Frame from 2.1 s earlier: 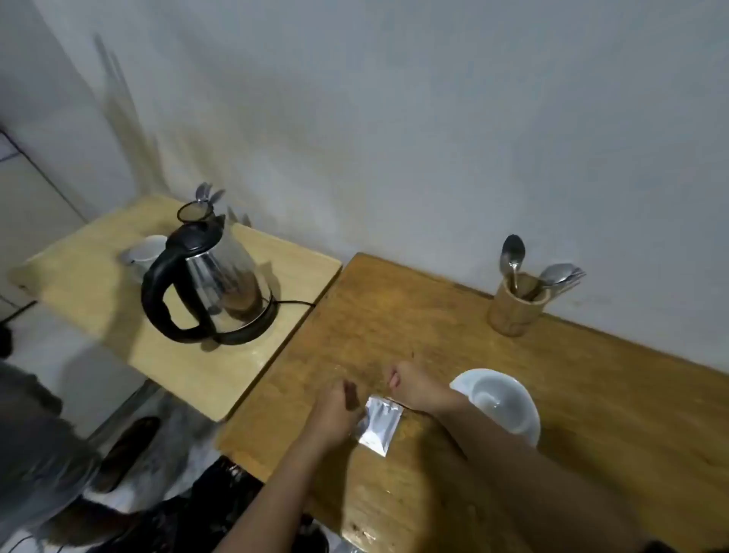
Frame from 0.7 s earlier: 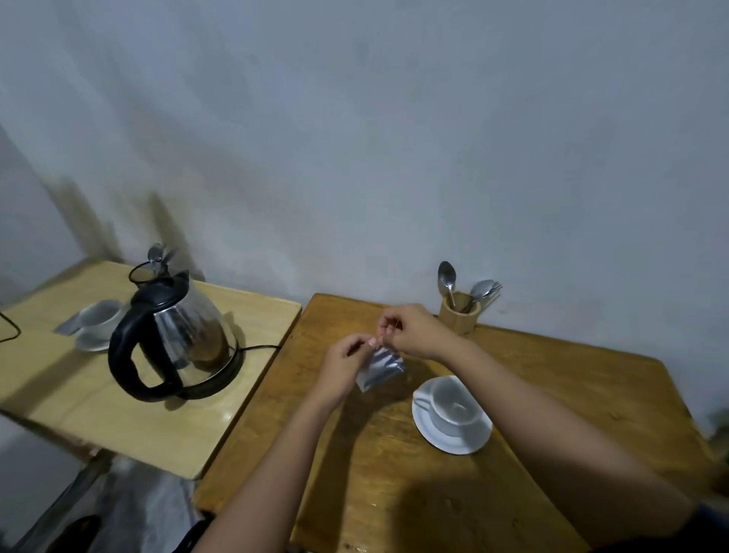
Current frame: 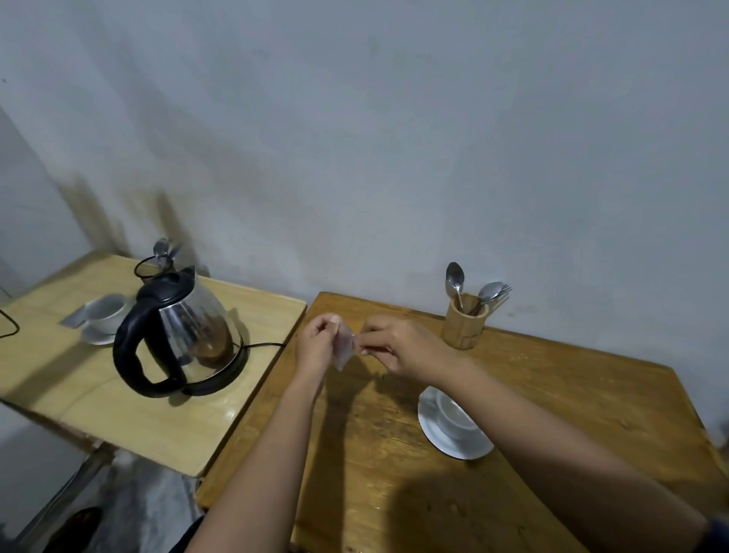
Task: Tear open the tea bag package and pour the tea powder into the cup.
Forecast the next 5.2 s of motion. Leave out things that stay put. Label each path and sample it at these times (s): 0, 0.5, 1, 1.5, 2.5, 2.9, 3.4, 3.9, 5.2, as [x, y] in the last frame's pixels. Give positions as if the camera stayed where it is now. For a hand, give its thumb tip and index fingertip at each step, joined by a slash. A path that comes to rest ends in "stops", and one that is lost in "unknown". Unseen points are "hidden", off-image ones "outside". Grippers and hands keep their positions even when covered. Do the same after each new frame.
silver foil tea sachet: [343, 345] [301, 342] [317, 367] [430, 344] [475, 395] [467, 389] stops
narrow silver foil strip: hidden [361, 406] [359, 442] stops
left hand: [336, 319]/[345, 329] [283, 321]/[292, 322] [304, 346]/[311, 346] [417, 328]/[423, 328] [461, 382]/[465, 384] [452, 387]/[452, 381] stops
right hand: [365, 349]/[357, 348] [375, 385]/[364, 385] [357, 414]/[356, 398] [443, 360]/[443, 357] [487, 380]/[483, 382] [478, 383]/[480, 389] [472, 379]/[472, 384] [473, 386]/[473, 388] [476, 391]/[476, 393]

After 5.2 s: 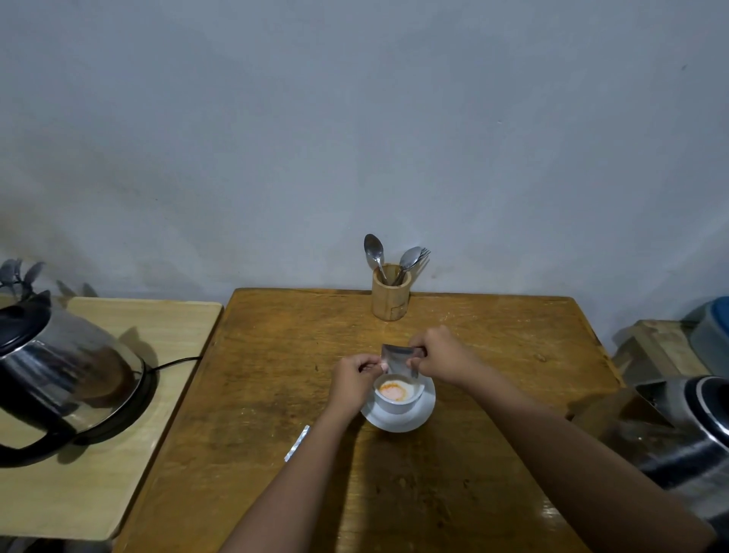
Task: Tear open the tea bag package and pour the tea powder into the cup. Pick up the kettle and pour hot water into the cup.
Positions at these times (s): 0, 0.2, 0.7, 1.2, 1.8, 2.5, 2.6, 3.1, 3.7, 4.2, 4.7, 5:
silver foil tea sachet: [399, 361] [389, 358] [308, 396] [302, 437] stops
steel electric kettle with black handle: [666, 445] [666, 445] [666, 445] [666, 445] [666, 445] [666, 445] [666, 445] outside outside [587, 386] [501, 378] [488, 370]
left hand: [383, 365]/[385, 362] [371, 361]/[376, 362] [288, 409]/[290, 406] [279, 450]/[288, 446] [285, 452]/[285, 444] [361, 366]/[366, 372] [362, 369]/[368, 372] [365, 371]/[373, 375] stops
right hand: [406, 363]/[406, 366] [399, 363]/[396, 361] [321, 401]/[327, 394] [323, 443]/[321, 433] [327, 448]/[317, 425] outside outside outside outside [649, 315]/[645, 358] [514, 295]/[530, 329] [486, 285]/[497, 322]

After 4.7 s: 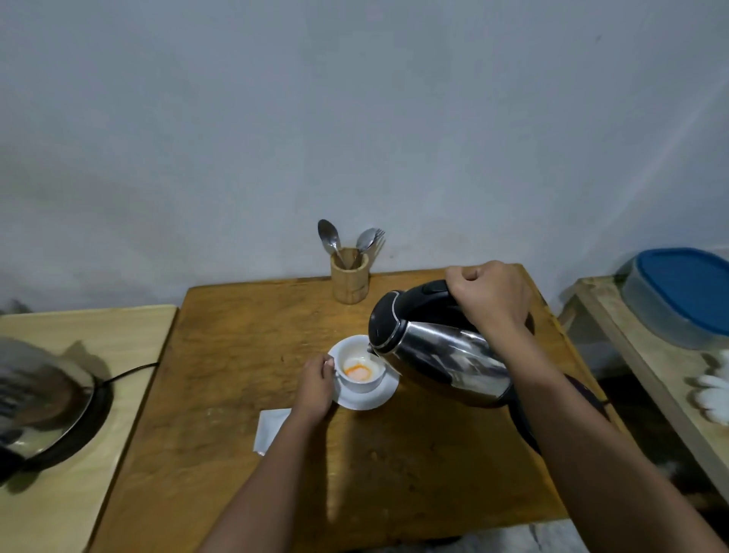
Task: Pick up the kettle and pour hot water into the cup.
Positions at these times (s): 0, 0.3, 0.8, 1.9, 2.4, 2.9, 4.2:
right hand: [459, 268]/[474, 299] [433, 261]/[446, 295] [434, 260]/[450, 295] [442, 260]/[458, 295] [434, 266]/[452, 299] [435, 265]/[456, 299] [429, 264]/[448, 297]

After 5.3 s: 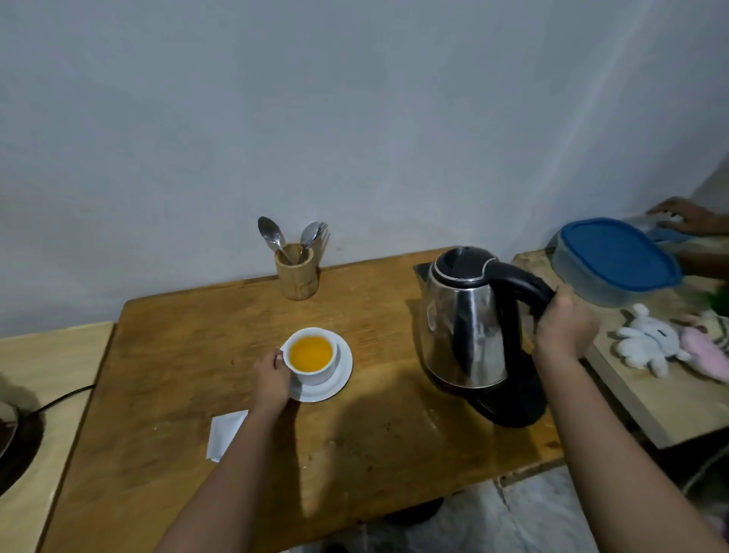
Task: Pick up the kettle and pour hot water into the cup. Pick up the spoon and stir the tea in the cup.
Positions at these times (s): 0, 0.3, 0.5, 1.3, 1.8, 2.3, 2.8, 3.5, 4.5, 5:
steel electric kettle with black handle: [469, 319] [515, 333] [531, 340] [537, 350] stops
metal spoon: [277, 242] [277, 242] [277, 242] [277, 242] [277, 242] [275, 240] [286, 244] [279, 205] [312, 347] [304, 341]
right hand: [564, 291]/[544, 308] [632, 335]/[609, 331] [647, 356]/[630, 357] [644, 345]/[620, 341] [395, 274]/[386, 269] [286, 245]/[284, 250] [288, 252]/[290, 259] [283, 215]/[287, 220] [308, 333]/[306, 333] [299, 339]/[294, 340]

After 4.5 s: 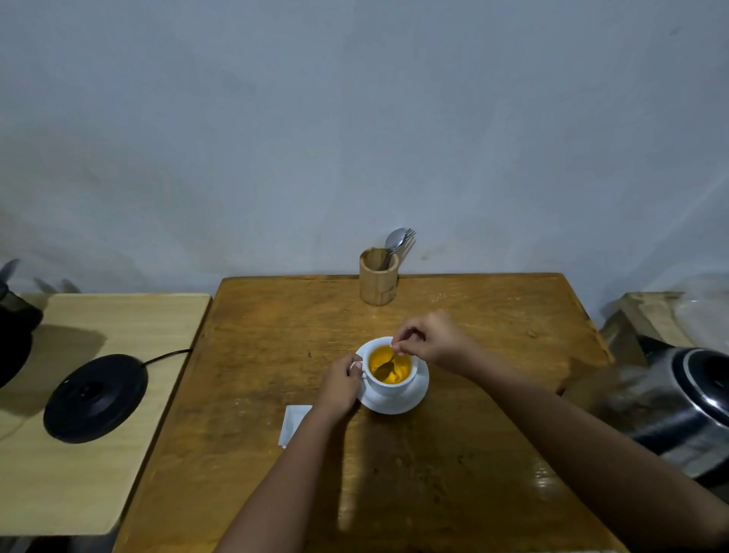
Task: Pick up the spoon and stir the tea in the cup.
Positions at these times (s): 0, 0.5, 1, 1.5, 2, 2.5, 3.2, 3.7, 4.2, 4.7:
right hand: [395, 345]/[392, 343] [386, 350]/[379, 348] [390, 331]/[391, 337] [395, 329]/[394, 334] [379, 337]/[382, 342] [390, 333]/[392, 337] [387, 333]/[388, 337] [380, 329]/[381, 335] [386, 341]/[393, 350] [390, 331]/[392, 337]

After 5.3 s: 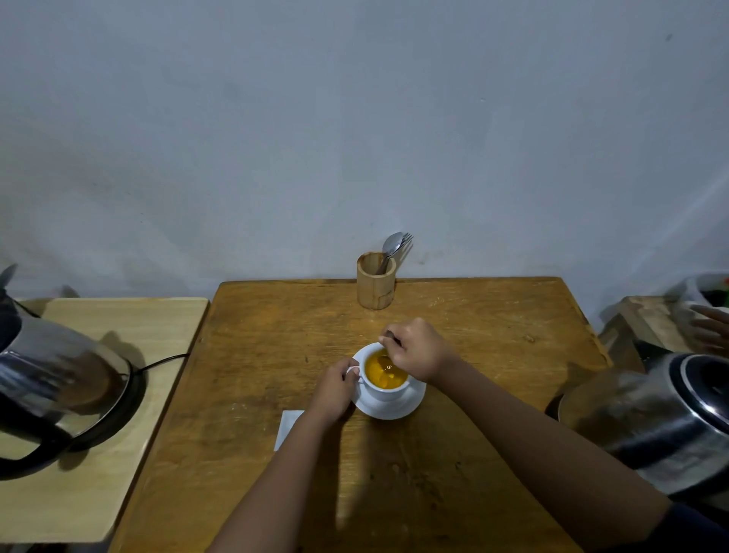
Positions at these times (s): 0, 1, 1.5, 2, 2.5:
metal spoon: [388, 351] [392, 352] [407, 333] [469, 343] [457, 368]
right hand: [381, 335]/[383, 341] [387, 339]/[388, 343] [412, 322]/[410, 327] [509, 348]/[501, 344] [463, 409]/[465, 402]

